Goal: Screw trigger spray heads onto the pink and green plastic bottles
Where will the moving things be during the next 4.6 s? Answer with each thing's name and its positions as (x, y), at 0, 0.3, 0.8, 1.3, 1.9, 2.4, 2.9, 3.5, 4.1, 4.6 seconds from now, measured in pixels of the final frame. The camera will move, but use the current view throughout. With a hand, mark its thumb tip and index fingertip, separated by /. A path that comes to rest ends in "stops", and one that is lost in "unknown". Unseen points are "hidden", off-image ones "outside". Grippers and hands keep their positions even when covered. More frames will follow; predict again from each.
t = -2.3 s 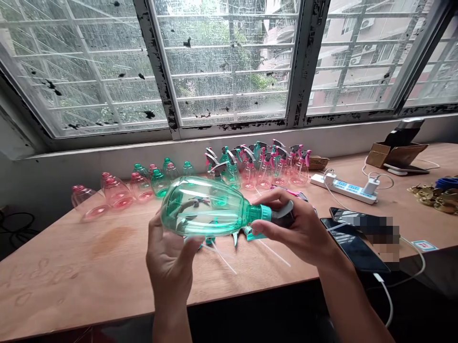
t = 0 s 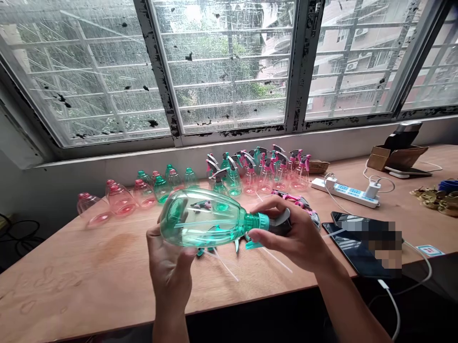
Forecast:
green plastic bottle: (203, 218) (204, 211) (208, 211) (214, 210) (215, 214) (217, 212) (222, 212) (219, 215) stops
teal and grey trigger spray head: (274, 224) (271, 218) (272, 216) (277, 212) (282, 214) (281, 214) (285, 213) (282, 213) (281, 214) (287, 217)
left hand: (192, 240)/(176, 218) (213, 238)/(181, 205) (211, 236)/(182, 205) (219, 235)/(185, 207) (219, 241)/(183, 214) (213, 238)/(185, 211) (211, 240)/(190, 216) (211, 247)/(190, 222) (209, 242)/(189, 221) (212, 244)/(187, 219)
right hand: (247, 235)/(253, 219) (243, 230)/(250, 215) (245, 227)/(251, 214) (253, 222)/(256, 209) (255, 227)/(258, 211) (259, 222)/(260, 210) (262, 217)/(263, 209) (259, 221)/(260, 211) (256, 225)/(259, 212) (259, 229)/(262, 217)

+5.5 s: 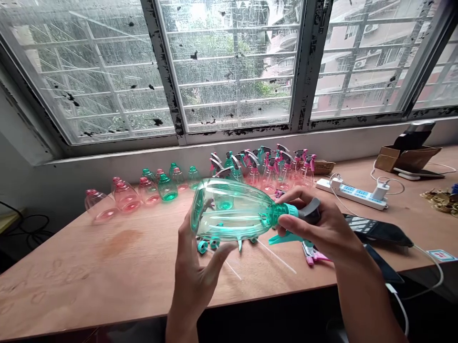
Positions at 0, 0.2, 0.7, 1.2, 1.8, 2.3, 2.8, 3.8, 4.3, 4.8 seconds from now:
green plastic bottle: (233, 210) (232, 212) (232, 212) (224, 223) (225, 225) (220, 234) (226, 228) (223, 226) (223, 223) (221, 222)
teal and grey trigger spray head: (303, 214) (304, 214) (304, 215) (299, 219) (295, 219) (288, 221) (293, 220) (291, 222) (291, 220) (288, 224)
left hand: (228, 238)/(202, 208) (220, 235)/(206, 215) (220, 237)/(204, 213) (231, 247)/(190, 203) (232, 247)/(197, 203) (230, 254)/(183, 201) (230, 247)/(187, 201) (232, 247)/(184, 199) (229, 242)/(189, 199) (224, 245)/(185, 203)
right hand: (275, 221)/(276, 212) (274, 221)/(278, 211) (277, 221)/(277, 211) (269, 232)/(271, 218) (269, 225)/(268, 218) (265, 228)/(263, 220) (268, 228)/(266, 220) (263, 233)/(263, 220) (265, 234)/(266, 221) (266, 230)/(267, 222)

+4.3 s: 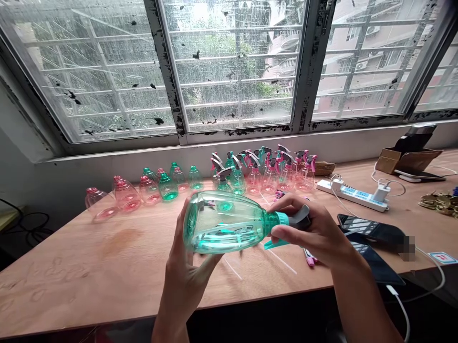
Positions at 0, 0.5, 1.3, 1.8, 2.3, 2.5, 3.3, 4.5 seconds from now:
green plastic bottle: (225, 222) (224, 221) (228, 219) (224, 210) (219, 212) (212, 216) (213, 230) (239, 196)
teal and grey trigger spray head: (294, 220) (291, 224) (289, 233) (280, 216) (283, 220) (284, 226) (277, 226) (243, 174)
left hand: (231, 241)/(191, 198) (227, 244)/(188, 201) (201, 242)/(196, 225) (203, 225)/(200, 207) (204, 234)/(191, 207) (198, 246)/(184, 203) (202, 242)/(184, 204) (178, 183)/(174, 176)
right hand: (268, 233)/(269, 220) (269, 229)/(269, 222) (266, 210)/(268, 223) (257, 220)/(261, 215) (255, 229)/(260, 219) (254, 234)/(257, 218) (268, 249)/(266, 223) (242, 177)/(246, 176)

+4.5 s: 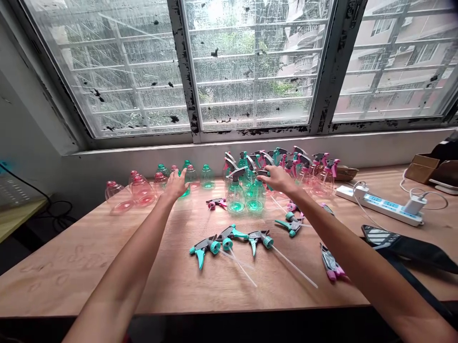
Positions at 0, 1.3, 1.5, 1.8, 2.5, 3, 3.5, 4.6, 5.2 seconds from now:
pink plastic bottle: (162, 187) (172, 195) (168, 206) (157, 240) (213, 256) (220, 241) (225, 231) (324, 166) (386, 146)
pink and grey trigger spray head: (217, 204) (217, 204) (217, 204) (240, 200) (362, 182) (342, 214) (308, 239) (437, 203) outside
pile of pink and grey spray heads: (303, 210) (303, 210) (303, 210) (303, 210) (303, 210) (303, 210) (303, 210) (303, 210) (319, 211)
left hand: (191, 179)/(188, 172) (172, 183)/(167, 176) unknown
right hand: (257, 177)/(261, 176) (207, 219)/(207, 210) (204, 218)/(204, 210) unknown

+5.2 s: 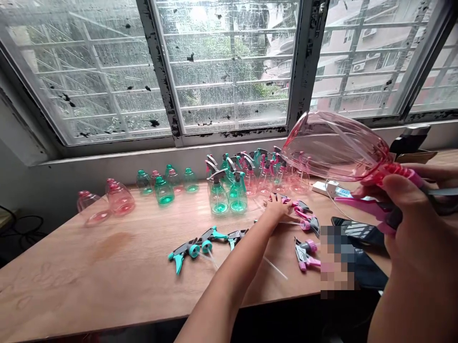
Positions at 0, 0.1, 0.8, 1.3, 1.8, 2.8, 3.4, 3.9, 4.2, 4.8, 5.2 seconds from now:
pink plastic bottle: (336, 148) (332, 148) (274, 174) (204, 217) (205, 217) (202, 219) (191, 223) (199, 224) (201, 214) (197, 218) (203, 218)
pink and grey trigger spray head: (422, 195) (418, 196) (342, 197) (263, 223) (269, 223) (271, 226) (257, 233) (266, 227) (267, 225) (267, 226) (269, 223)
pile of pink and grey spray heads: (293, 209) (294, 212) (301, 243) (301, 243) (301, 243) (301, 243) (301, 243) (301, 243) (301, 243) (301, 243) hidden
left hand: (295, 217)/(292, 207) (293, 220)/(290, 210) (257, 214)/(256, 176) (196, 236)/(182, 205) (208, 244)/(172, 207) (209, 242)/(170, 207) (195, 246)/(168, 212) (198, 243)/(175, 213) (198, 240)/(168, 210) (197, 246)/(164, 217) (194, 243)/(166, 211)
right hand: (376, 178)/(395, 174) (371, 180)/(391, 174) (302, 195)/(312, 187) (237, 229)/(242, 224) (240, 231)/(246, 223) (241, 233)/(246, 223) (230, 246)/(236, 230) (237, 235)/(243, 223) (239, 229)/(244, 221) (236, 232)/(244, 224) (243, 226)/(248, 222)

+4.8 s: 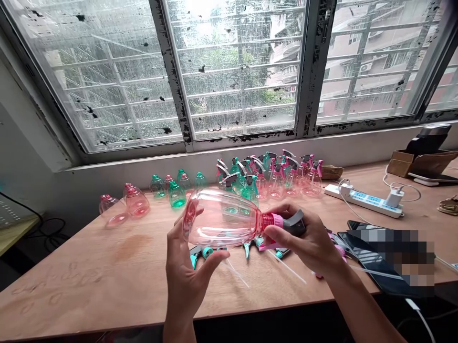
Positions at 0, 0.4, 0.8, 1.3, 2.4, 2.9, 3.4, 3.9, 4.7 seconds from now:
pink plastic bottle: (222, 217) (227, 218) (228, 217) (227, 226) (217, 247) (210, 256) (211, 252) (213, 248) (214, 248)
pink and grey trigger spray head: (289, 226) (292, 223) (292, 222) (294, 223) (290, 236) (288, 245) (289, 246) (290, 238) (289, 238)
left hand: (222, 244)/(191, 216) (219, 241)/(194, 210) (222, 241)/(198, 211) (227, 251)/(190, 215) (217, 284)/(173, 209) (210, 306)/(164, 212) (213, 307)/(173, 209) (216, 288)/(182, 208) (217, 287)/(171, 209)
right hand: (261, 230)/(266, 223) (268, 225)/(269, 222) (268, 225)/(271, 223) (268, 227)/(269, 224) (262, 250)/(260, 235) (258, 263)/(259, 242) (259, 261)/(260, 242) (260, 253)/(260, 236) (262, 254)/(260, 238)

